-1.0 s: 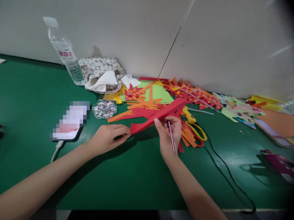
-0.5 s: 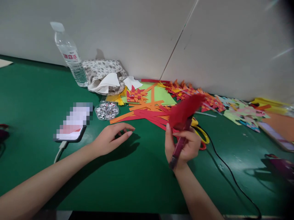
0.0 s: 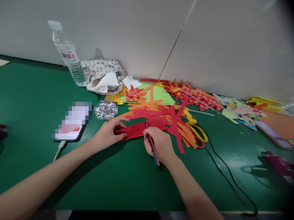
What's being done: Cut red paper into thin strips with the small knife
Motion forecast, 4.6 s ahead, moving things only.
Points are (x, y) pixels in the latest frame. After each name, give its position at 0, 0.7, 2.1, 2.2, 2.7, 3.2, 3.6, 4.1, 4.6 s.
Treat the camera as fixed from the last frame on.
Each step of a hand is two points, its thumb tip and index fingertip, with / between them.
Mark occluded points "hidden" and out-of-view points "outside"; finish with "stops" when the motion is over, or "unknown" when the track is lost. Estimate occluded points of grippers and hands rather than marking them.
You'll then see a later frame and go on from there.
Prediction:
small pink craft knife: (153, 147) (163, 140) (156, 130) (155, 130) (151, 131) (167, 127) (151, 131) (167, 126) (150, 131)
left hand: (128, 134)/(128, 122) (125, 135)/(137, 130) (122, 140)/(133, 135) stops
right hand: (149, 138)/(144, 137) (146, 128)/(146, 138) (140, 129)/(148, 134) (140, 129)/(147, 135) (135, 132)/(142, 136) (151, 126)/(158, 131) (134, 132)/(141, 136) (152, 126)/(159, 130) (134, 132)/(140, 136)

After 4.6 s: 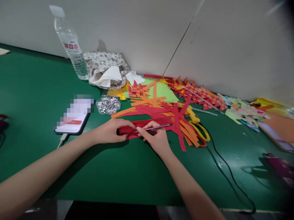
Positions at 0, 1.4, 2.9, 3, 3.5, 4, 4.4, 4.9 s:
small pink craft knife: (153, 128) (158, 127) (175, 123) (172, 124) (181, 122) (172, 124) (172, 126) (166, 130)
left hand: (124, 135)/(135, 130) (125, 135)/(135, 130) (126, 135)/(135, 130) (126, 135)/(135, 130) (126, 135)/(135, 130) (121, 128)/(126, 121) (136, 135)/(139, 116) (135, 133)/(135, 130)
right hand: (137, 128)/(143, 132) (142, 126)/(149, 131) (159, 123)/(165, 126) (156, 124)/(163, 127) (164, 122)/(171, 125) (157, 124)/(163, 128) (156, 126)/(162, 130) (150, 129)/(156, 133)

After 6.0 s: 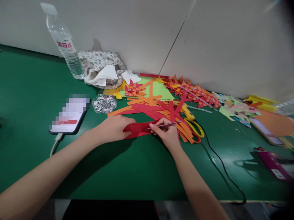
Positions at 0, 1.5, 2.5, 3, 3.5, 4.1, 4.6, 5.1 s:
small pink craft knife: (165, 125) (174, 120) (174, 121) (184, 120) (178, 121) (193, 123) (177, 121) (194, 123)
right hand: (150, 125)/(156, 129) (160, 121)/(166, 124) (160, 121)/(166, 125) (169, 118)/(176, 123) (163, 120)/(169, 125) (176, 118)/(182, 124) (162, 121)/(169, 126) (182, 118)/(184, 123)

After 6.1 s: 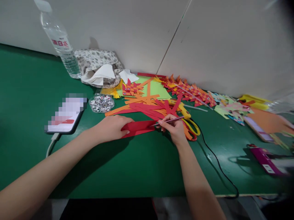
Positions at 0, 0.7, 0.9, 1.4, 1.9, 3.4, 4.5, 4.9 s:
folded red paper: (131, 129) (131, 129) (131, 129) (131, 129) (131, 129) (143, 123) (141, 127) (142, 128)
small pink craft knife: (169, 121) (180, 120) (178, 120) (176, 120) (176, 120) (181, 121) (160, 125) (156, 126)
left hand: (127, 131)/(131, 128) (127, 130)/(132, 127) (127, 130)/(132, 127) (127, 131)/(132, 126) (127, 131)/(132, 127) (121, 126)/(124, 123) (125, 127)/(130, 125) (126, 129)/(131, 125)
right hand: (158, 121)/(163, 124) (170, 118)/(174, 122) (167, 119)/(172, 122) (165, 120)/(169, 122) (165, 120)/(169, 122) (165, 114)/(175, 113) (157, 123)/(151, 128) (152, 128)/(143, 125)

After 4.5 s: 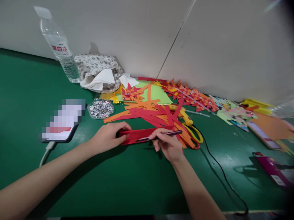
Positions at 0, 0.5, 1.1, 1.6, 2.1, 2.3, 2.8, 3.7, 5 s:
small pink craft knife: (162, 136) (157, 136) (157, 139) (152, 135) (165, 133) (155, 135) (168, 130) (183, 127) (170, 133)
left hand: (125, 136)/(129, 133) (125, 137)/(131, 133) (124, 139)/(131, 133) (123, 139)/(131, 133) (124, 141)/(130, 133) (124, 140)/(131, 133) (125, 141)/(131, 134) (126, 138)/(127, 137) (123, 138)/(120, 137)
right hand: (158, 133)/(152, 138) (153, 138)/(143, 134) (144, 139)/(148, 138) (142, 136)/(145, 137) (153, 133)/(157, 135) (144, 135)/(147, 137) (157, 130)/(161, 133) (172, 126)/(176, 129) (158, 133)/(161, 135)

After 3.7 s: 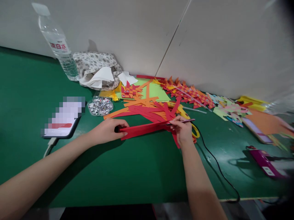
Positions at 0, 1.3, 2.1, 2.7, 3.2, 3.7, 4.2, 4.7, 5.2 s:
folded red paper: (145, 129) (137, 132) stops
small pink craft knife: (180, 122) (168, 127) (172, 126) (183, 126) (192, 127) (165, 126) (166, 126) (170, 126) (167, 126)
left hand: (125, 133)/(127, 132) (122, 133)/(120, 133) stops
right hand: (170, 121)/(173, 124) (157, 128)/(160, 130) (161, 127)/(164, 129) (172, 126)/(176, 128) (188, 125)/(190, 130) (155, 126)/(159, 129) (156, 126)/(160, 128) (160, 126)/(163, 128) (156, 126)/(160, 129)

